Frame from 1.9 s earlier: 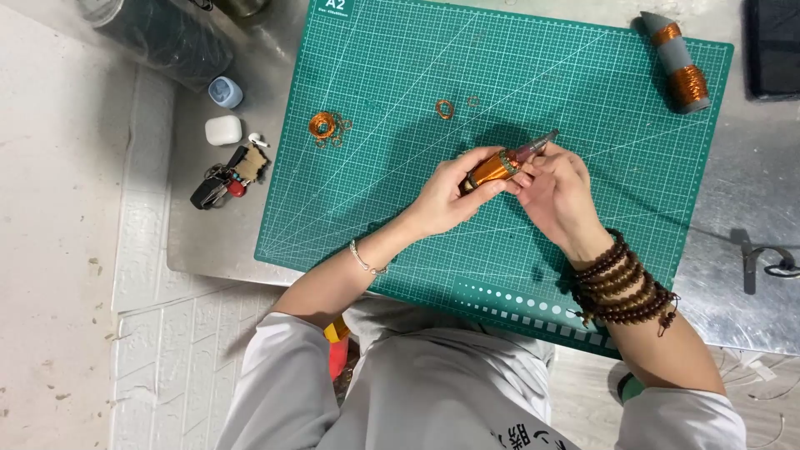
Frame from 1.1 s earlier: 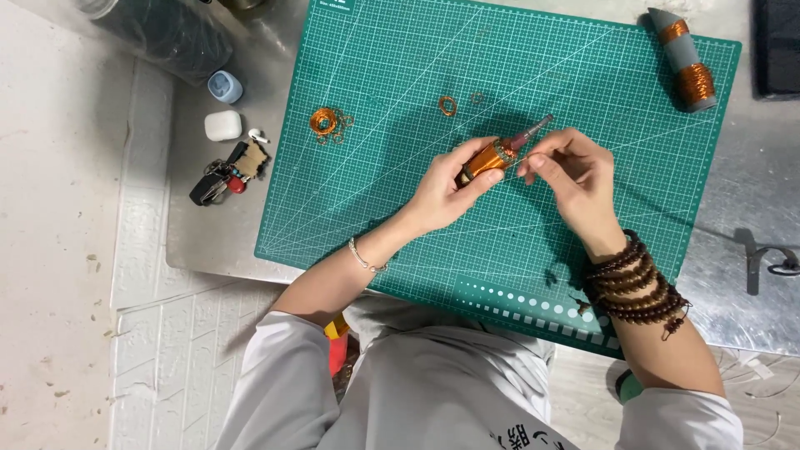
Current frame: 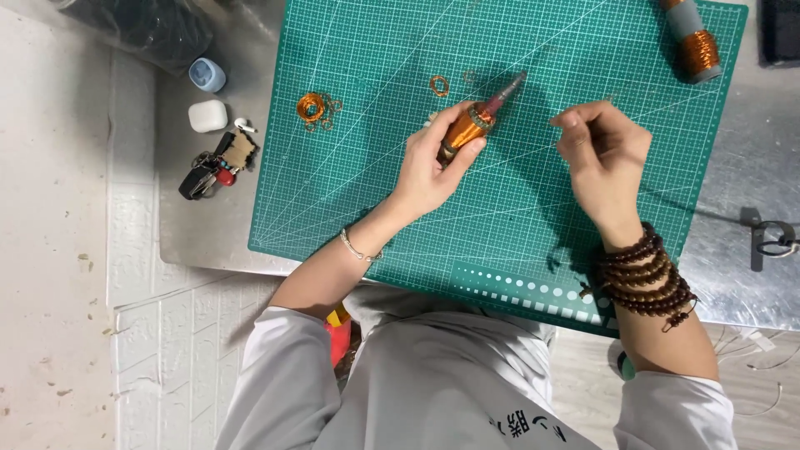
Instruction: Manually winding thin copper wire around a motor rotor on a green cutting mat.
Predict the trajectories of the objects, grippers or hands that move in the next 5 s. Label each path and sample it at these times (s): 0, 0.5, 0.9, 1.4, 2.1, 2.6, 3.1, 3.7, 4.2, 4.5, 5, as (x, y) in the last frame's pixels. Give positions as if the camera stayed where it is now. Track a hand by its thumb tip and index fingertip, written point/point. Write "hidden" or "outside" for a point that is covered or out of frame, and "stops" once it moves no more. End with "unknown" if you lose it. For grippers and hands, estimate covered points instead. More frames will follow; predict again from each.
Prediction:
copper-wound motor rotor: (469, 126) (446, 110) (470, 124) (471, 122) (481, 126) (484, 128) (487, 132) stops
thin copper wire strand: (538, 121) (552, 105) (524, 122) (490, 142) (496, 139) (497, 139) (499, 141) (500, 140) (498, 143) (497, 147) (501, 152)
left hand: (477, 143)/(473, 110) (461, 125)/(452, 89) (479, 142)/(473, 104) (479, 138)/(476, 107) (467, 131)/(486, 109) (467, 131)/(492, 110) (470, 132)/(496, 117) (482, 141)/(495, 113) (488, 146)/(492, 114) (488, 142)/(491, 112) (488, 149)/(491, 118)
right hand: (564, 107)/(549, 124) (572, 99)/(573, 109) (492, 163)/(487, 136) (486, 148)/(487, 138) (497, 139)/(494, 143) (499, 139)/(498, 142) (496, 139)/(497, 141) (497, 143)/(498, 145) (499, 145)/(498, 145) (498, 149)/(497, 148) (518, 147)/(513, 152)

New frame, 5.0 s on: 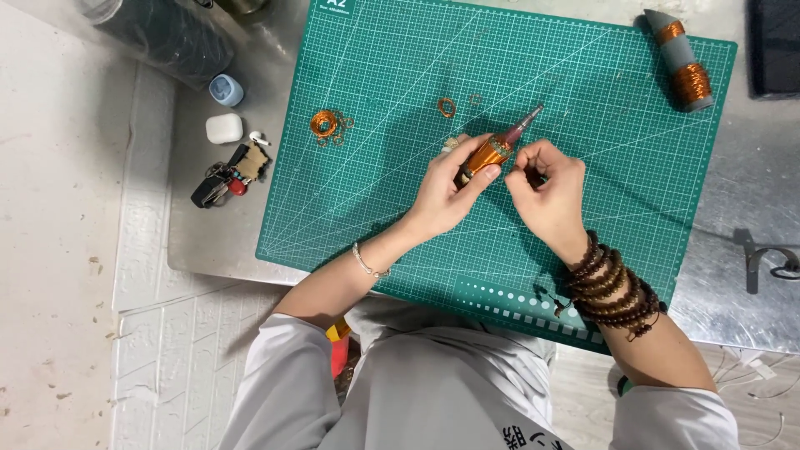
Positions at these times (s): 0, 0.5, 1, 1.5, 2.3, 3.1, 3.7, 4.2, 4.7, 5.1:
copper-wound motor rotor: (489, 156) (491, 157) (473, 146) (425, 122) (327, 102) (401, 141) (442, 169) (435, 172) (445, 180) (444, 176)
thin copper wire strand: (506, 172) (511, 166) (519, 149) (509, 128) (470, 110) (466, 145) (462, 180) (474, 186) stops
left hand: (494, 169)/(497, 141) (497, 172)/(498, 142) (477, 159)/(482, 130) (426, 134)/(440, 114) (327, 111)/(340, 104) (411, 157)/(418, 130) (449, 179)/(447, 146) (441, 182)/(438, 152) (456, 191)/(449, 158) (452, 190)/(452, 154)
right hand: (522, 168)/(518, 172) (530, 163)/(527, 169) (556, 147)/(552, 151) (586, 130)/(587, 134) (621, 117)/(620, 124) (507, 177)/(511, 136) (465, 179)/(470, 179) (486, 180)/(489, 188) (475, 192)/(464, 189) (479, 185)/(471, 178)

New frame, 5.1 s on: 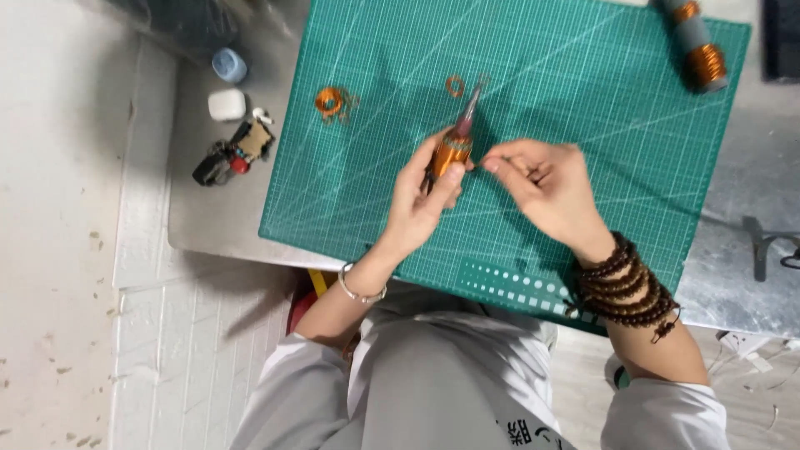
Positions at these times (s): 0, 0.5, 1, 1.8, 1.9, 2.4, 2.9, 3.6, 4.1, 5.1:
copper-wound motor rotor: (452, 154) (454, 150) (461, 155) (453, 163) (449, 160) (458, 163) (459, 166) (463, 166) (437, 152) (465, 161)
left hand: (460, 168)/(461, 131) (443, 157)/(454, 121) (465, 166)/(465, 126) (453, 174)/(452, 138) (451, 173)/(446, 135) (460, 178)/(454, 142) (468, 178)/(468, 138) (453, 165)/(472, 132) (439, 163)/(437, 122) (470, 171)/(470, 128)
right hand: (489, 164)/(481, 156) (496, 165)/(486, 161) (480, 168)/(477, 166) (519, 163)/(519, 169) (515, 160)/(510, 161) (485, 169)/(483, 164) (493, 174)/(488, 171) (497, 174)/(491, 168) (503, 174)/(500, 171) (486, 163)/(480, 139)

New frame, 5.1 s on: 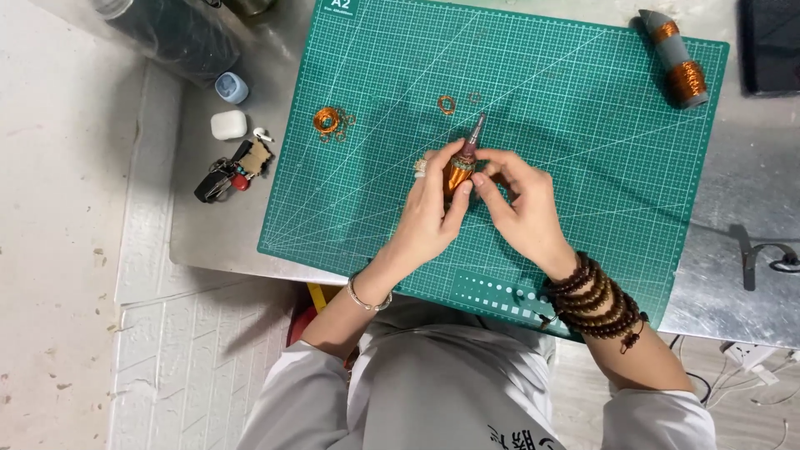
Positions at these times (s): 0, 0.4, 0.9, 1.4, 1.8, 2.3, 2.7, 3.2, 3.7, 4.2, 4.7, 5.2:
copper-wound motor rotor: (458, 175) (454, 173) (468, 159) (487, 137) (480, 137) (477, 142) (477, 141) (474, 133) (479, 140) stops
thin copper wire strand: (475, 176) (475, 182) (486, 169) (511, 145) (507, 147) (507, 149) (508, 148) (498, 150) (487, 153) (493, 151) stops
left hand: (463, 185)/(461, 144) (461, 184)/(457, 147) (466, 168)/(476, 132) (486, 144)/(497, 111) (476, 142)/(487, 112) (472, 145)/(487, 113) (466, 140)/(489, 110) (464, 143)/(476, 106) (474, 151)/(484, 114) stops
right hand: (478, 176)/(471, 154) (475, 183)/(475, 184) (491, 170)/(489, 173) (520, 146)/(520, 150) (519, 149)/(520, 151) (519, 150)/(520, 153) (522, 149)/(523, 152) (507, 151)/(513, 124) (487, 156)/(489, 156) (494, 153)/(494, 157) (494, 155)/(492, 158) (499, 155)/(499, 159)

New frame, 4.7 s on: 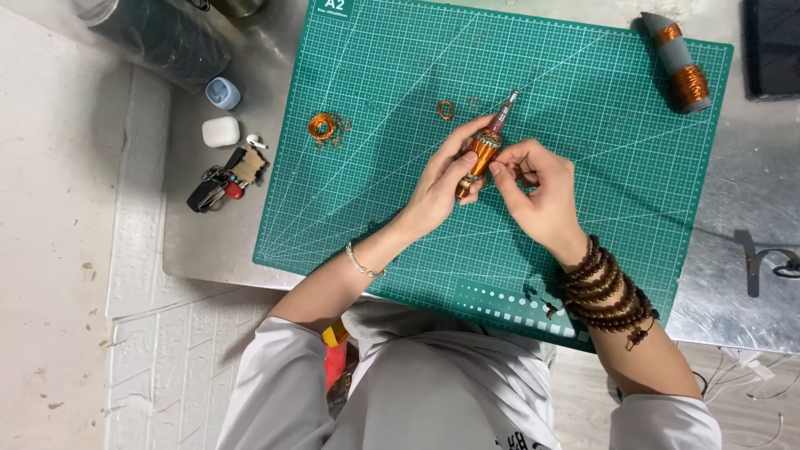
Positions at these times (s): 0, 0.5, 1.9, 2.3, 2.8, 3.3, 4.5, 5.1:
copper-wound motor rotor: (482, 153) (481, 149) (475, 148) (477, 149) (479, 150) (483, 153) (460, 136) (421, 109)
thin copper wire strand: (494, 162) (498, 160) hidden (495, 156) (496, 165) (496, 171) (520, 141) (512, 123)
left hand: (470, 156)/(491, 118) (475, 156)/(488, 119) (477, 158)/(479, 118) (483, 161)/(484, 120) (482, 162)/(486, 122) (484, 166)/(489, 127) (464, 148)/(467, 109) (427, 120)/(425, 78)
right hand: (495, 165)/(493, 168) (501, 164)/(500, 169) (490, 162)/(492, 145) (497, 158)/(498, 150) (497, 165)/(499, 170) (496, 157)/(510, 169) (565, 141)/(569, 141) (590, 128)/(597, 133)

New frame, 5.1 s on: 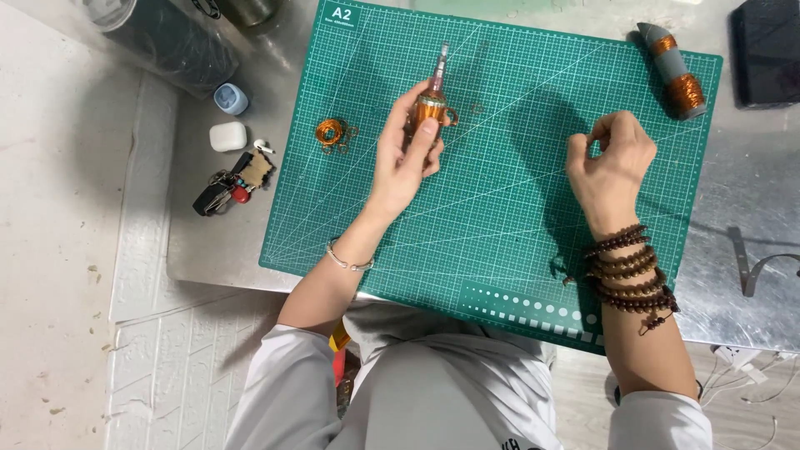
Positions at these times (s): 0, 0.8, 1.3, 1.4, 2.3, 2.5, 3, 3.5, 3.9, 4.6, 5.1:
copper-wound motor rotor: (428, 114) (352, 83) (341, 77) (343, 78) (470, 151) (479, 155) (477, 157) (477, 162) (480, 160) (483, 159) (487, 159)
thin copper wire strand: (512, 129) (501, 108) (501, 101) (501, 101) (491, 160) (496, 158) (493, 165) stops
left hand: (434, 124)/(432, 84) (355, 86)/(349, 52) (340, 81)/(339, 45) (349, 82)/(341, 44) (477, 160)/(482, 123) (468, 154)/(490, 126) (461, 153)/(486, 123) (463, 158)/(492, 133) (471, 163)/(493, 138) (477, 162)/(491, 140) (477, 160)/(495, 142)
right hand: (588, 134)/(595, 138) (636, 118)/(645, 125) (659, 116)/(664, 122) (654, 116)/(661, 121) (497, 162)/(491, 162) (500, 160)/(496, 159) (499, 168)/(493, 167) (493, 168)/(492, 173) (489, 170)/(492, 176) (490, 166)/(497, 174) (491, 165)/(499, 173)

